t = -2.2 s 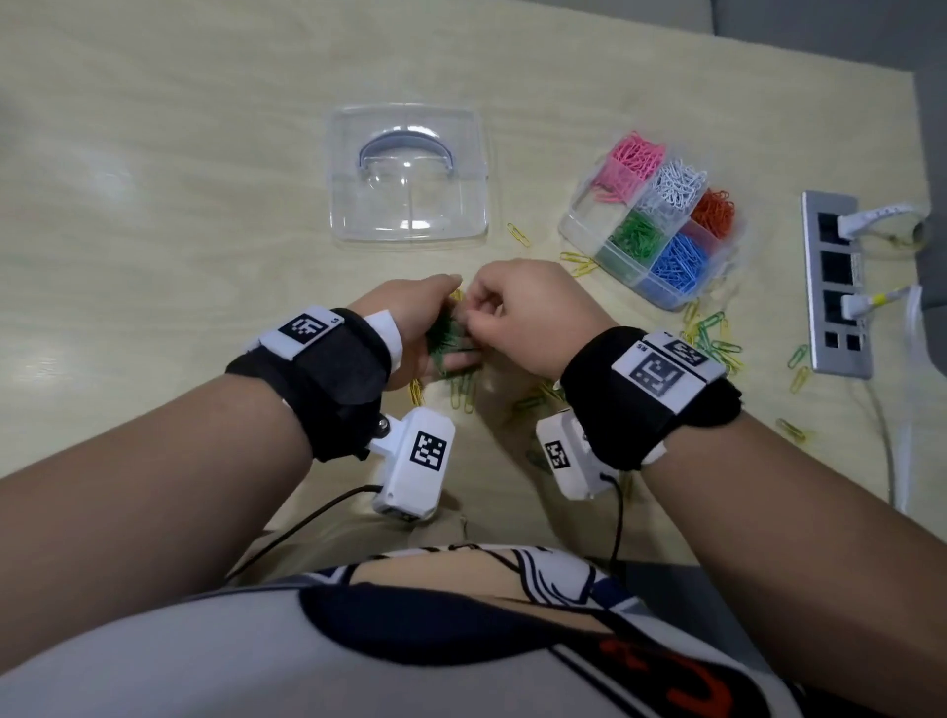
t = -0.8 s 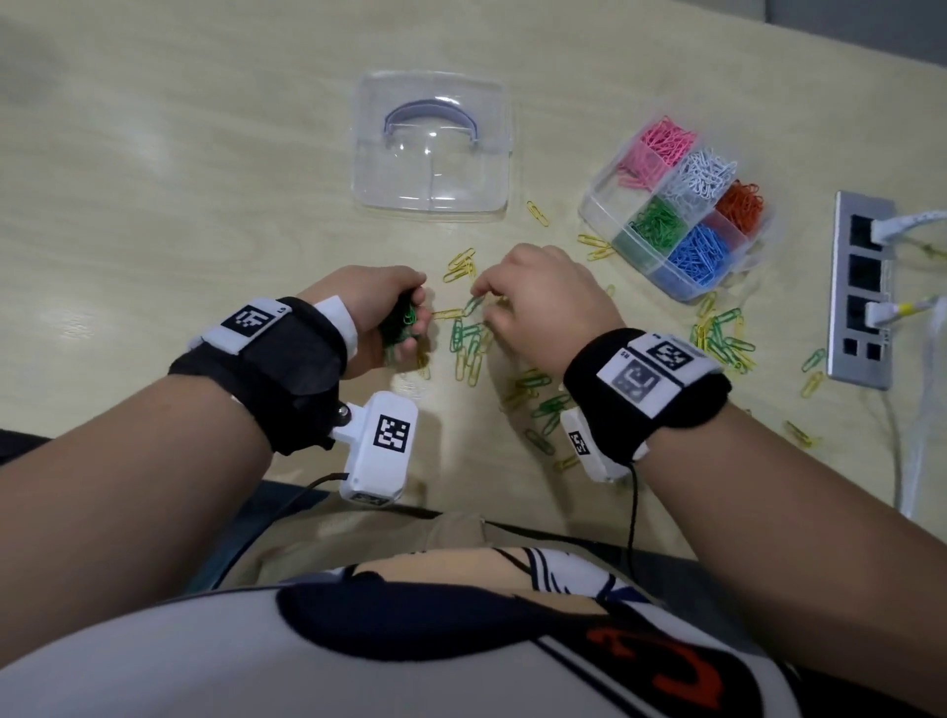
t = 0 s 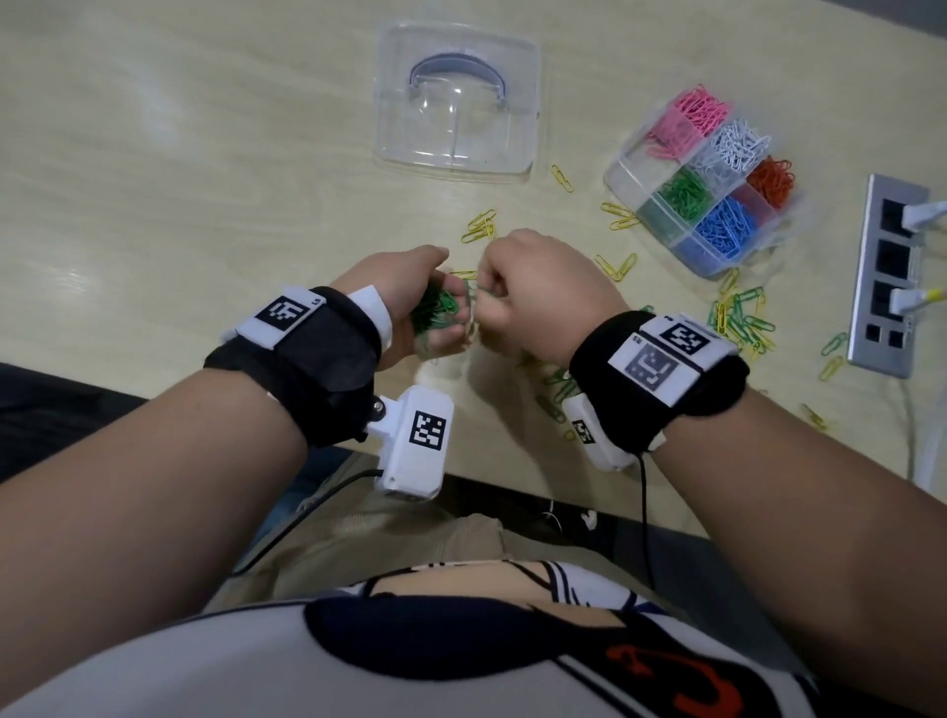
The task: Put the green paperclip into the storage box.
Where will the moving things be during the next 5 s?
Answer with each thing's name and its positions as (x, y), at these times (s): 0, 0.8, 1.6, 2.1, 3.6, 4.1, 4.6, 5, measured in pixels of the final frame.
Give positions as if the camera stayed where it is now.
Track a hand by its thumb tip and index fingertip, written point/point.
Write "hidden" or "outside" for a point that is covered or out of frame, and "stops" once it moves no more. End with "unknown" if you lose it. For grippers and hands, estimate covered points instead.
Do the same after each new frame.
clear compartment storage box: (703, 179) (703, 179) (703, 179) (703, 179) (699, 222) (704, 227) (719, 203) (721, 205)
bunch of green paperclips: (434, 308) (392, 313) (435, 296) (490, 296) (683, 200) hidden hidden hidden
left hand: (448, 254)/(465, 289) (400, 249)/(410, 285) (451, 245)/(456, 273) (498, 237)/(517, 278) (692, 178)/(718, 170) (727, 136)/(761, 182) (578, 230)/(600, 229) (536, 297)/(553, 288)
right hand: (476, 297)/(485, 294) (475, 286)/(481, 291) (505, 307)/(509, 295) (552, 263)/(540, 255) (677, 306)/(677, 267) (671, 310)/(678, 267) (715, 278)/(721, 244) (594, 317)/(601, 297)

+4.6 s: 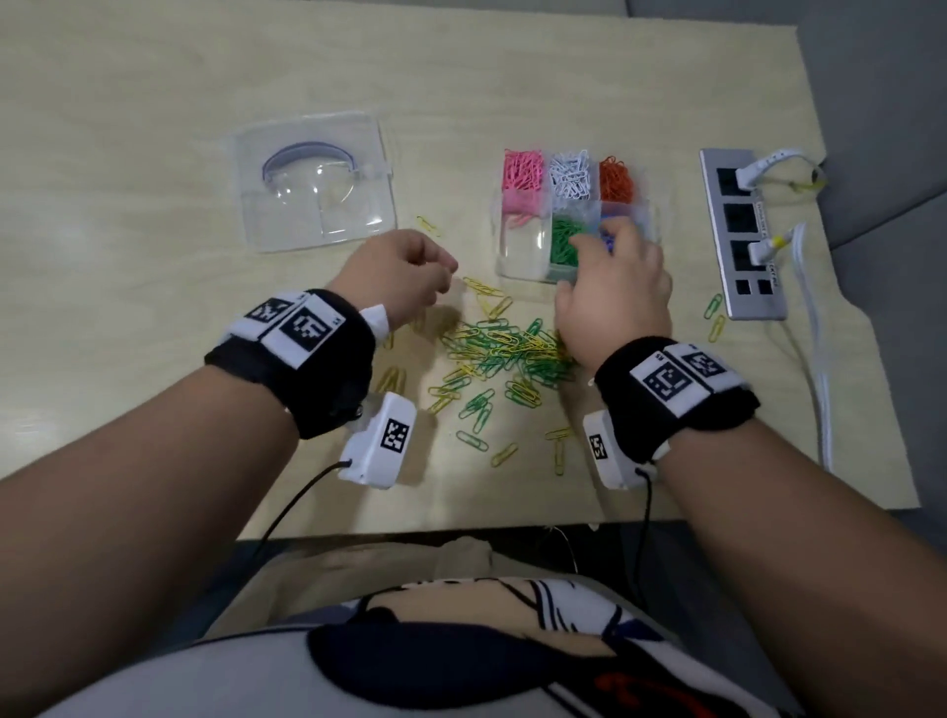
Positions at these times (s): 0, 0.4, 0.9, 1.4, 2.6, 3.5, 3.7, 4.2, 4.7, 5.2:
bunch of green paperclips: hidden hidden hidden hidden (462, 370) (475, 355) (445, 365) (445, 361) (398, 373) (394, 367)
left hand: (441, 273)/(458, 268) (424, 342)/(439, 328) (439, 312)/(456, 317) (510, 305)/(523, 294) (473, 340)/(486, 354) (476, 294)/(503, 329) (455, 317)/(473, 339) (453, 309)/(468, 335) (413, 326)/(427, 348) (408, 321)/(424, 340)
right hand: (577, 281)/(576, 248) (486, 343)/(490, 323) (558, 311)/(545, 299) (587, 323)/(570, 318) (553, 328)/(559, 332) (485, 318)/(478, 317) (534, 321)/(514, 319) (465, 344)/(462, 347) (489, 306)/(483, 297) (491, 323)/(491, 324)

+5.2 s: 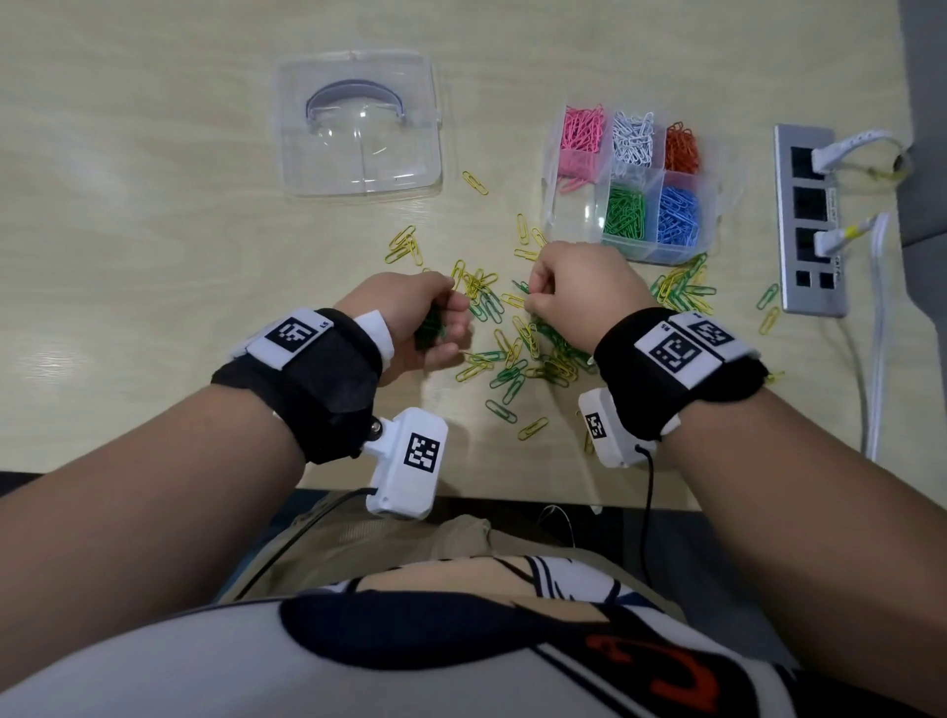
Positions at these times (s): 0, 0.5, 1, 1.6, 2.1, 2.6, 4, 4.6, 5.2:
bunch of green paperclips: (431, 327) (429, 330) (417, 332) (417, 338) (424, 386) (435, 390) (431, 375) (429, 376) (473, 363)
left hand: (449, 281)/(465, 302) (442, 279)/(457, 305) (429, 277)/(450, 309) (430, 290)/(442, 316) (441, 336)/(455, 366) (452, 334)/(472, 376) (443, 321)/(457, 355) (440, 321)/(452, 354) (492, 317)/(501, 346)
right hand: (534, 292)/(534, 293) (492, 280)/(490, 283) (499, 295)/(510, 297) (537, 339)/(521, 341) (496, 332)/(490, 333) (499, 351)/(502, 353) (499, 402)/(510, 397) (493, 303)/(498, 306) (506, 326)/(504, 339)

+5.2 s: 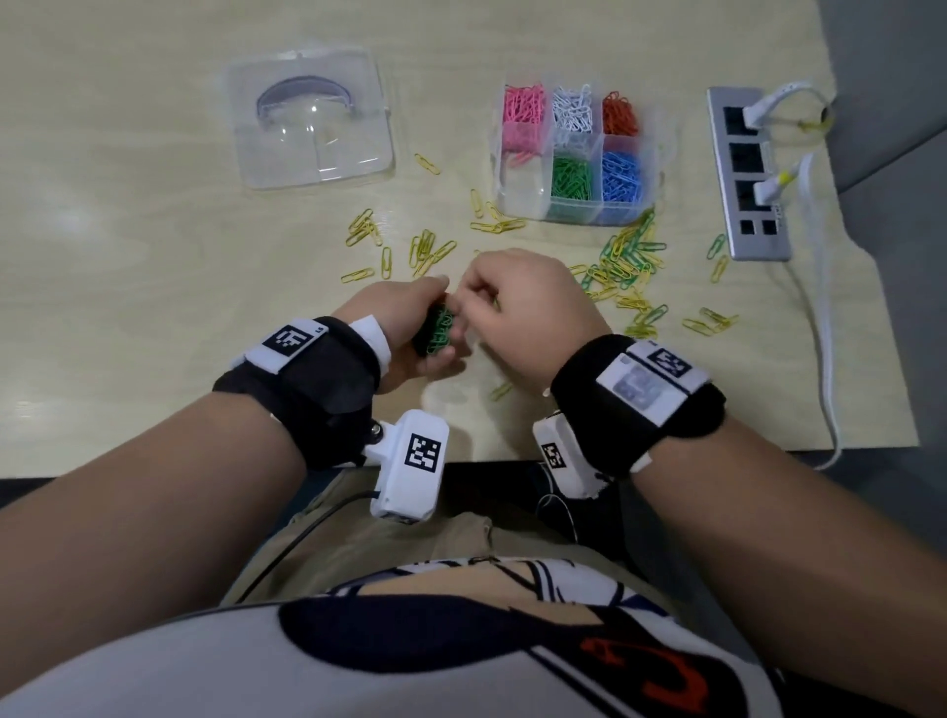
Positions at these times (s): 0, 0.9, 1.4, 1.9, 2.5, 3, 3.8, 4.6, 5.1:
bunch of green paperclips: (436, 329) (435, 331) (404, 317) (420, 332) (448, 323) (438, 320) (447, 323) (459, 312) (463, 319)
left hand: (451, 284)/(462, 309) (452, 283)/(456, 311) (423, 270)/(426, 296) (438, 285)/(443, 312) (457, 271)/(476, 306) (458, 276)/(462, 295) (458, 274)/(474, 297) (472, 261)/(486, 285) (480, 269)/(492, 293)
right hand: (462, 286)/(463, 300) (557, 263)/(535, 252) (442, 425)/(466, 404) (506, 310)/(525, 277) (499, 276)/(498, 278) (492, 296)/(508, 294) (507, 268)/(502, 273) (574, 300)/(570, 304) (577, 283)/(572, 288)

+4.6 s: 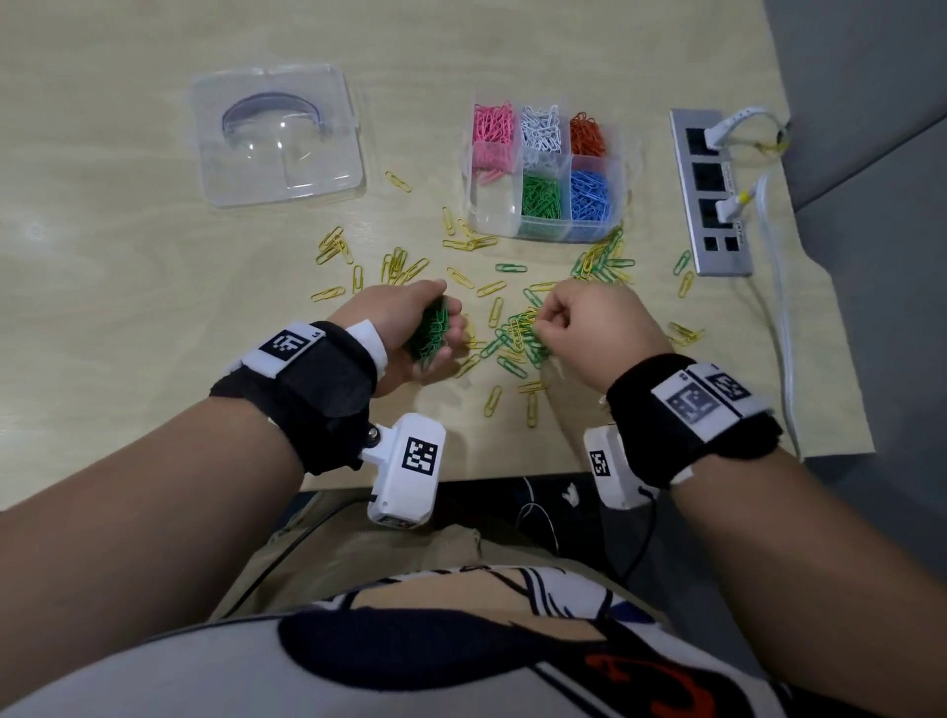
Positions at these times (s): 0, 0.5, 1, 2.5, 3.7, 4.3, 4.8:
bunch of green paperclips: (431, 332) (435, 339) (435, 322) (440, 350) (473, 356) (480, 347) (439, 322)
left hand: (444, 281)/(458, 305) (451, 289)/(463, 314) (453, 274)/(465, 301) (449, 304)/(462, 325) (477, 309)/(494, 334) (494, 301)/(501, 324) (459, 277)/(465, 300)
right hand: (546, 318)/(542, 322) (548, 302)/(543, 306) (558, 332)/(571, 330) (520, 335)/(502, 336) (554, 364)/(571, 343) (547, 303)/(546, 305) (548, 267)/(537, 279)

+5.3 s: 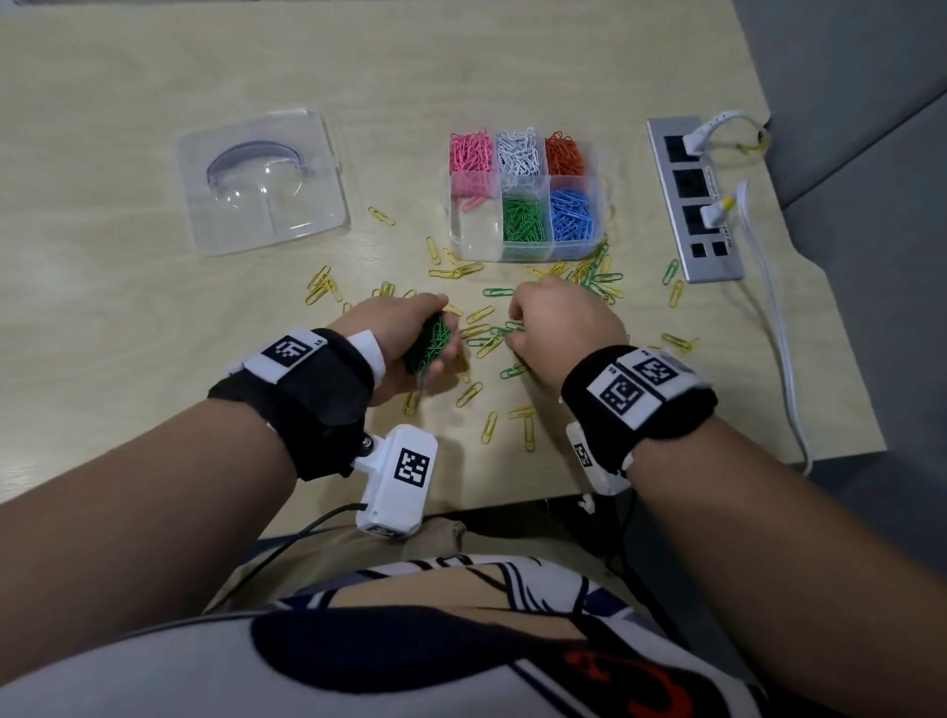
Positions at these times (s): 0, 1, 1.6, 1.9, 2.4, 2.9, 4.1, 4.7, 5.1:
bunch of green paperclips: (429, 343) (417, 339) (398, 333) (381, 344) (361, 385) (326, 370) (451, 353) (464, 347) (452, 349)
left hand: (446, 298)/(454, 325) (423, 294)/(436, 316) (406, 288)/(417, 309) (389, 296)/(398, 319) (374, 338)/(385, 355) (328, 324)/(338, 345) (456, 306)/(467, 328) (471, 302)/(483, 324) (459, 304)/(474, 327)
right hand: (515, 320)/(516, 309) (514, 297)/(510, 300) (480, 308)/(485, 317) (483, 342)/(492, 333) (371, 372)/(366, 375) (405, 404)/(397, 400) (547, 335)/(560, 338) (550, 323)/(544, 332) (513, 316)/(513, 321)

